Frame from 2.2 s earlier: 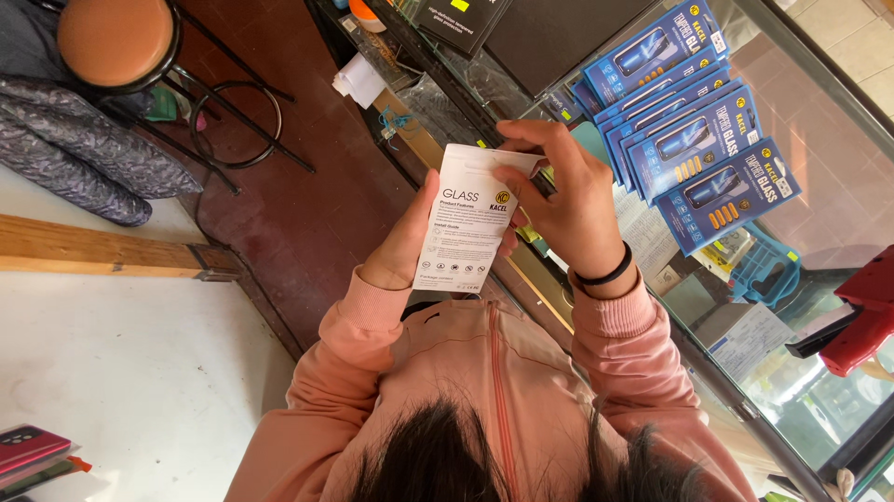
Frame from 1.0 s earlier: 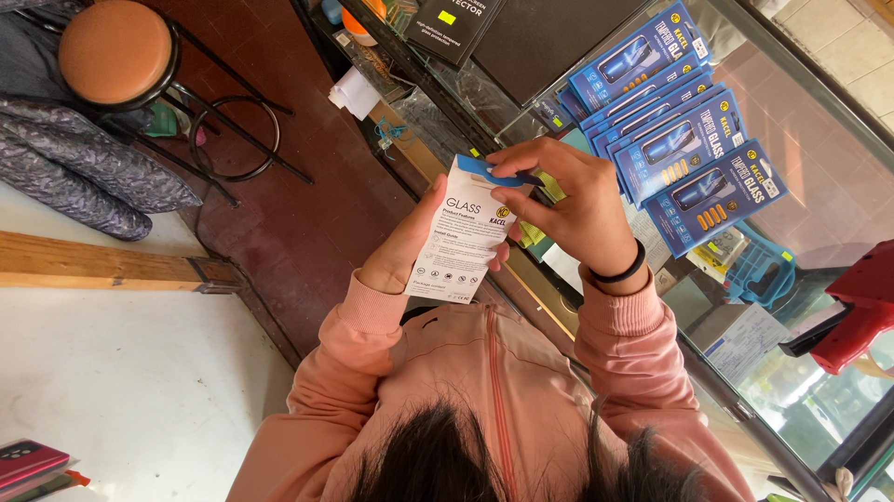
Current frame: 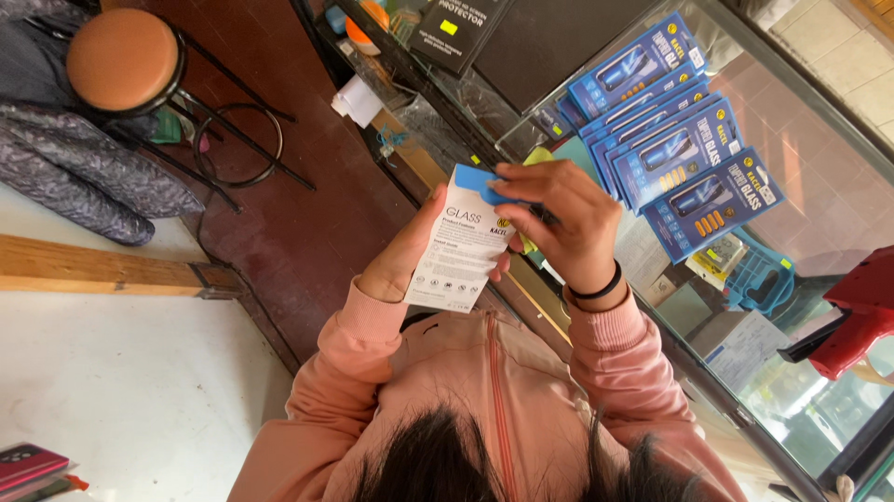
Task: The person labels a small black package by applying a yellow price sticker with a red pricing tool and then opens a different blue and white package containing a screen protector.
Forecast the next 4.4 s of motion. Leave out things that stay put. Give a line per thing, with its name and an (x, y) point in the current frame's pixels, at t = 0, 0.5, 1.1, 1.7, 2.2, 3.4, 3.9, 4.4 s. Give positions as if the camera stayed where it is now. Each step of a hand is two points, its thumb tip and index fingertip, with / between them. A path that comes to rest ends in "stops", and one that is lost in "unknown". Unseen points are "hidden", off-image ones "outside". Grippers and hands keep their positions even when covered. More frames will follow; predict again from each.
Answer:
left hand: (447, 180)/(515, 218) (455, 181)/(525, 227) (452, 180)/(520, 224) (458, 186)/(517, 226) (466, 190)/(521, 219) (456, 179)/(521, 213) (467, 194)/(522, 217) (461, 212)/(519, 206)
right hand: (487, 207)/(497, 190) (520, 176)/(511, 174) (517, 168)/(512, 165) (520, 152)/(516, 157) (523, 156)/(518, 169) (494, 204)/(503, 179) (493, 213)/(508, 184) (494, 233)/(490, 193)

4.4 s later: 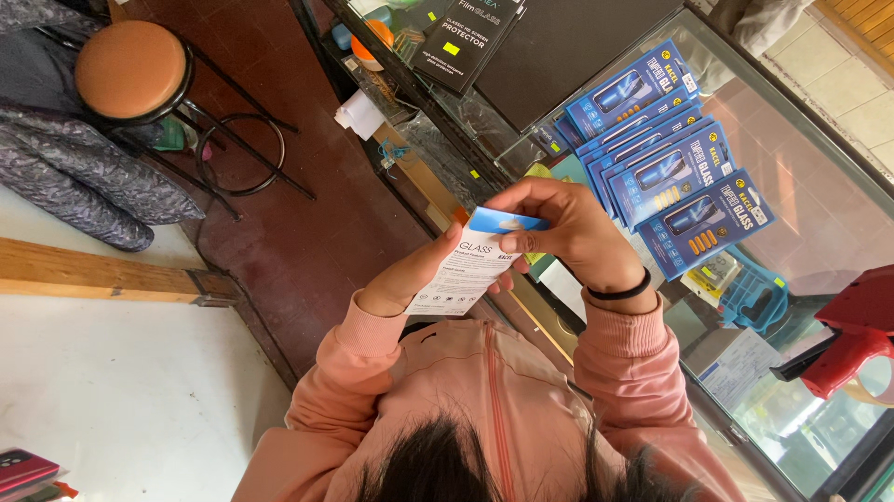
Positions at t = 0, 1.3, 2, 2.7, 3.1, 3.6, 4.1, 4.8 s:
left hand: (461, 226)/(518, 221) (447, 211)/(508, 225) (454, 208)/(517, 229) (438, 198)/(520, 227) (446, 201)/(519, 228) (450, 199)/(519, 232) (446, 200)/(517, 232) (453, 203)/(514, 228)
right hand: (493, 248)/(490, 209) (479, 220)/(474, 202) (484, 213)/(484, 201) (522, 176)/(509, 170) (496, 204)/(500, 203) (505, 200)/(494, 214) (503, 205)/(492, 209) (488, 216)/(497, 189)

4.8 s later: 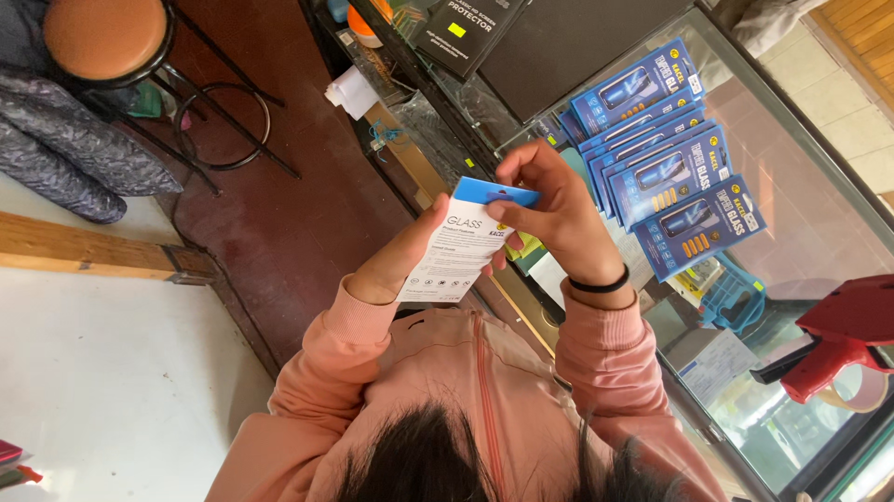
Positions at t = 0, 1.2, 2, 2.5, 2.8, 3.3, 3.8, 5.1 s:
blue and white screen protector package: (460, 243) (459, 233) (453, 238) (444, 242) (451, 244) (451, 257) (453, 254) (448, 327)
left hand: (452, 194)/(511, 222) (454, 175)/(513, 205) (461, 181)/(508, 209) (436, 187)/(501, 205) (440, 187)/(510, 217) (432, 204)/(511, 234) (429, 192)/(511, 228) (410, 284)/(495, 290)
right hand: (487, 209)/(498, 182) (500, 179)/(509, 171) (492, 183)/(487, 156) (482, 192)/(475, 155) (537, 179)/(526, 128) (761, 145)/(715, 71) (794, 188)/(738, 194) (615, 235)/(583, 198)

